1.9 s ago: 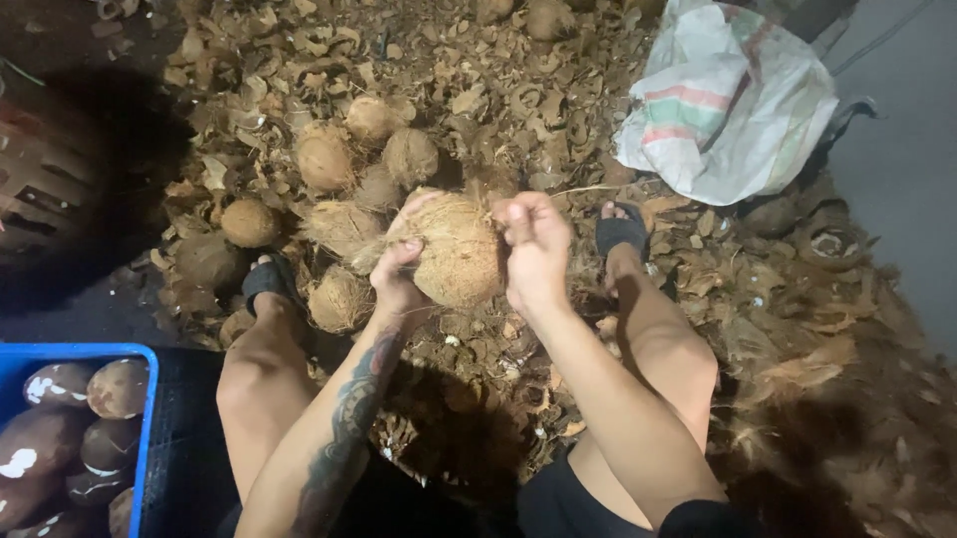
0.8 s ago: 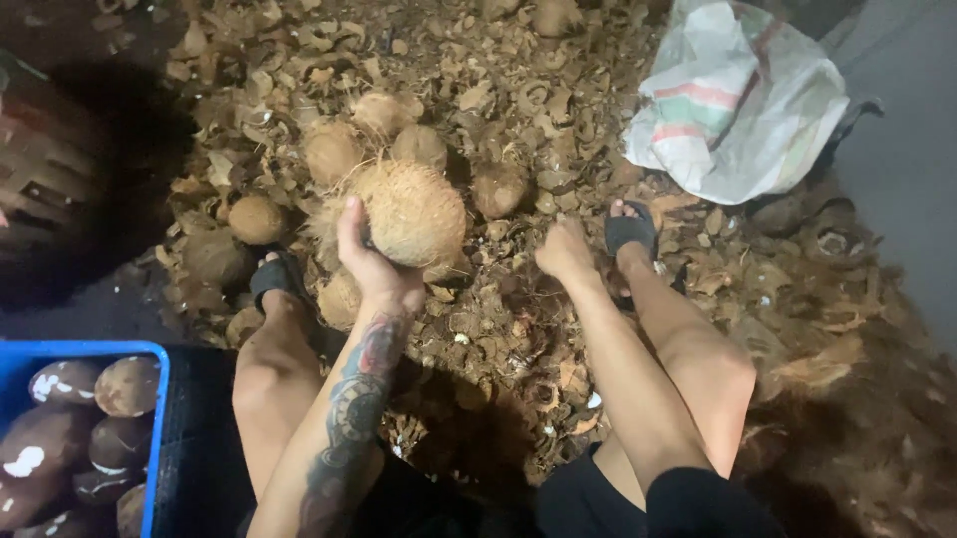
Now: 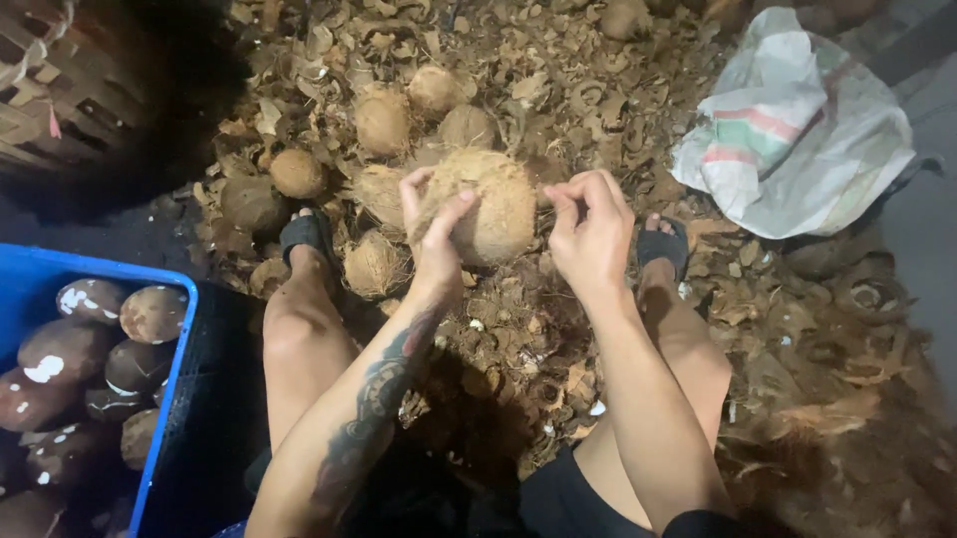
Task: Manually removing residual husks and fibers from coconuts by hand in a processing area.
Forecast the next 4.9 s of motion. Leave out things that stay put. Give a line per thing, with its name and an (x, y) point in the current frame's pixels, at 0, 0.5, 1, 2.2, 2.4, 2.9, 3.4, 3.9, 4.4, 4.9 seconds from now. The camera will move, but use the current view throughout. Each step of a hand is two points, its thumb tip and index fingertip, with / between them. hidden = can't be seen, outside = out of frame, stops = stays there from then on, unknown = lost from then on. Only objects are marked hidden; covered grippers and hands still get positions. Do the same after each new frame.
light brown fibrous coconut: (481, 206) (500, 218) (509, 227) (498, 222) (502, 223) (494, 215) (470, 204) (492, 203) (511, 196) (495, 215)
left hand: (474, 187)/(441, 166) (500, 214)/(473, 162) (502, 226)/(483, 168) (485, 215)/(470, 163) (496, 223)/(479, 170) (475, 198)/(456, 165) (451, 176)/(445, 168) (495, 201)/(449, 156) (522, 250)/(473, 137) (526, 239)/(473, 154)
right hand: (552, 184)/(561, 201) (536, 214)/(549, 177) (601, 178)/(604, 188) (532, 213)/(538, 199) (541, 210)/(540, 218) (625, 224)/(626, 225) (613, 265)/(643, 251) (490, 245)/(529, 166) (589, 193)/(533, 174) (550, 189)/(568, 180)

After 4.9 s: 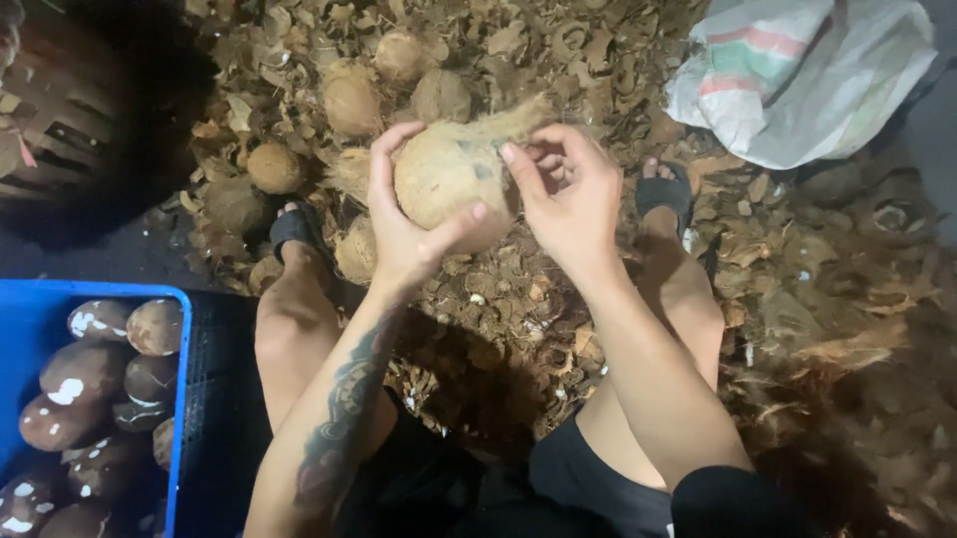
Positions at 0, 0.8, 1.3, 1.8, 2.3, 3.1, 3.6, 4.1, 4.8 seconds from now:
light brown fibrous coconut: (453, 184) (474, 193) (477, 191) (469, 183) (424, 162) (449, 181) (468, 195) (479, 200) (429, 167)
left hand: (489, 206)/(421, 119) (509, 242)/(466, 139) (514, 242)/(473, 150) (496, 208)/(445, 132) (449, 179)/(378, 110) (489, 212)/(442, 131) (505, 233)/(461, 132) (486, 184)/(460, 134) (406, 141)/(386, 121)
right hand: (511, 147)/(529, 136) (546, 160)/(529, 170) (557, 156)/(548, 150) (704, 94)/(711, 85) (605, 222)/(595, 205) (534, 156)/(530, 131) (548, 169)/(541, 156) (613, 131)/(606, 113) (628, 200)/(629, 202)

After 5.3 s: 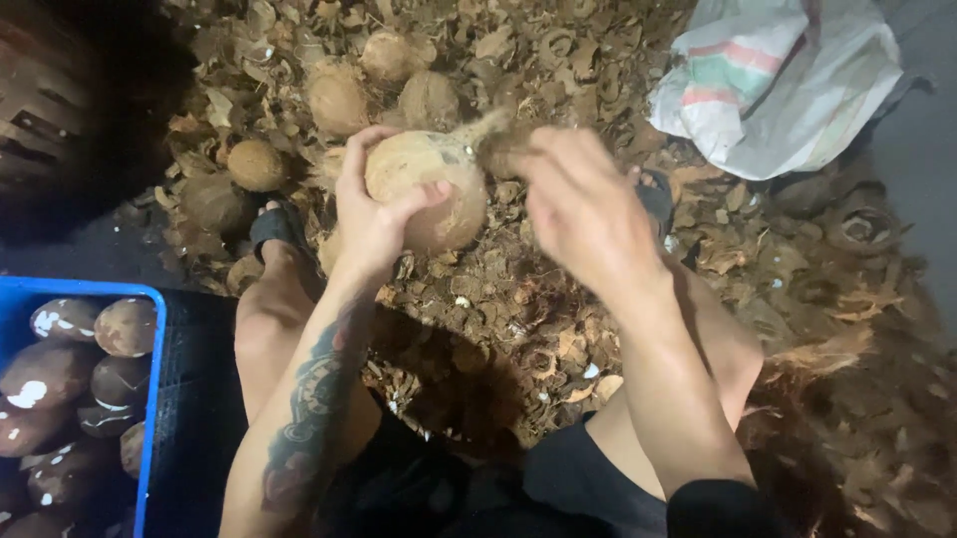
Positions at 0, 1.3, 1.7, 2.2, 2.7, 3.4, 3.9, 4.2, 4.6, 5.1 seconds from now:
light brown fibrous coconut: (428, 191) (454, 205) (435, 190) (441, 188) (454, 207) (468, 213) (458, 190) (449, 192) (457, 194) (458, 209)
left hand: (454, 186)/(400, 128) (439, 188)/(437, 147) (405, 173)/(405, 136) (412, 173)/(407, 135) (461, 236)/(449, 139) (477, 229)/(469, 146) (433, 183)/(404, 147) (422, 181)/(386, 148) (435, 182)/(403, 143) (481, 214)/(451, 153)
right hand: (543, 169)/(520, 161) (599, 126)/(609, 122) (556, 232)/(558, 249) (517, 147)/(516, 128) (498, 166)/(493, 160) (536, 148)/(547, 136) (706, 87)/(723, 93) (582, 185)/(562, 194) (550, 232)/(548, 227) (489, 181)/(483, 168)

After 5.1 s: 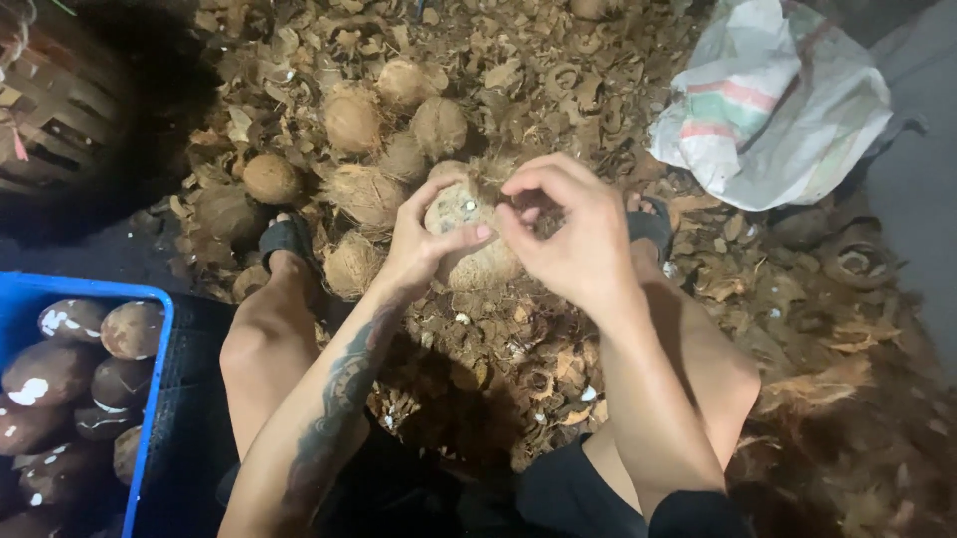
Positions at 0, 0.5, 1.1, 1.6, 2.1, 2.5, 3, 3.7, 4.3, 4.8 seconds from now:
light brown fibrous coconut: (476, 229) (477, 233) (474, 241) (492, 220) (460, 206) (456, 200) (470, 220) (469, 210) stops
left hand: (498, 234)/(472, 177) (501, 266)/(490, 187) (492, 258)/(487, 192) (484, 216)/(455, 170) (431, 198)/(400, 165) (424, 205)/(398, 167) (462, 221)/(438, 156) (474, 218)/(452, 137) (476, 204)/(446, 139) (461, 218)/(449, 135)
right hand: (509, 203)/(505, 190) (509, 216)/(511, 202) (526, 203)/(535, 192) (592, 150)/(604, 153) (646, 213)/(653, 216) (634, 208)/(630, 223) (519, 203)/(519, 171) (511, 172)/(508, 179) (498, 189)/(502, 184) (532, 153)/(529, 155)

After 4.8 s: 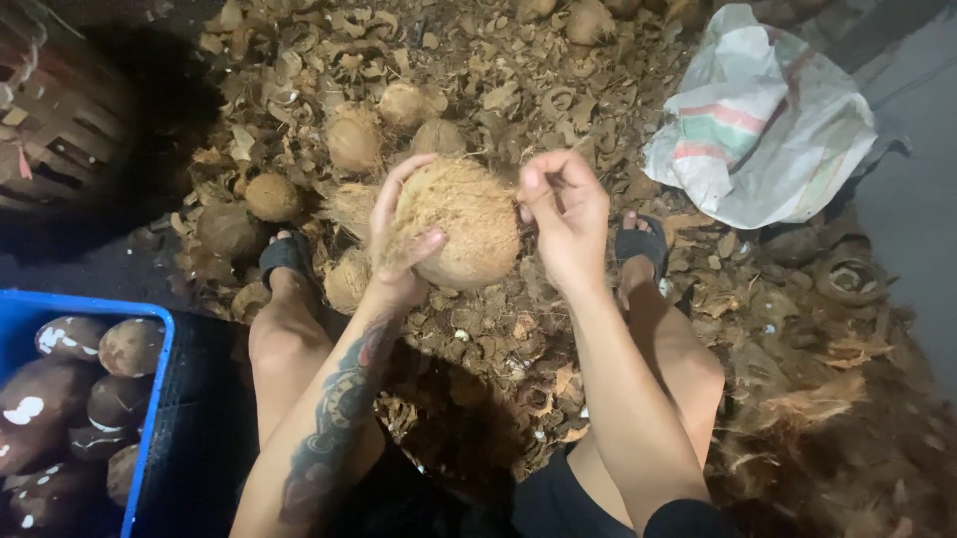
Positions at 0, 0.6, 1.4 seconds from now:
left hand: (454, 238)/(442, 157) (433, 233)/(439, 166) (463, 222)/(446, 157)
right hand: (524, 174)/(521, 175) (582, 158)/(580, 159) (520, 197)/(513, 190)

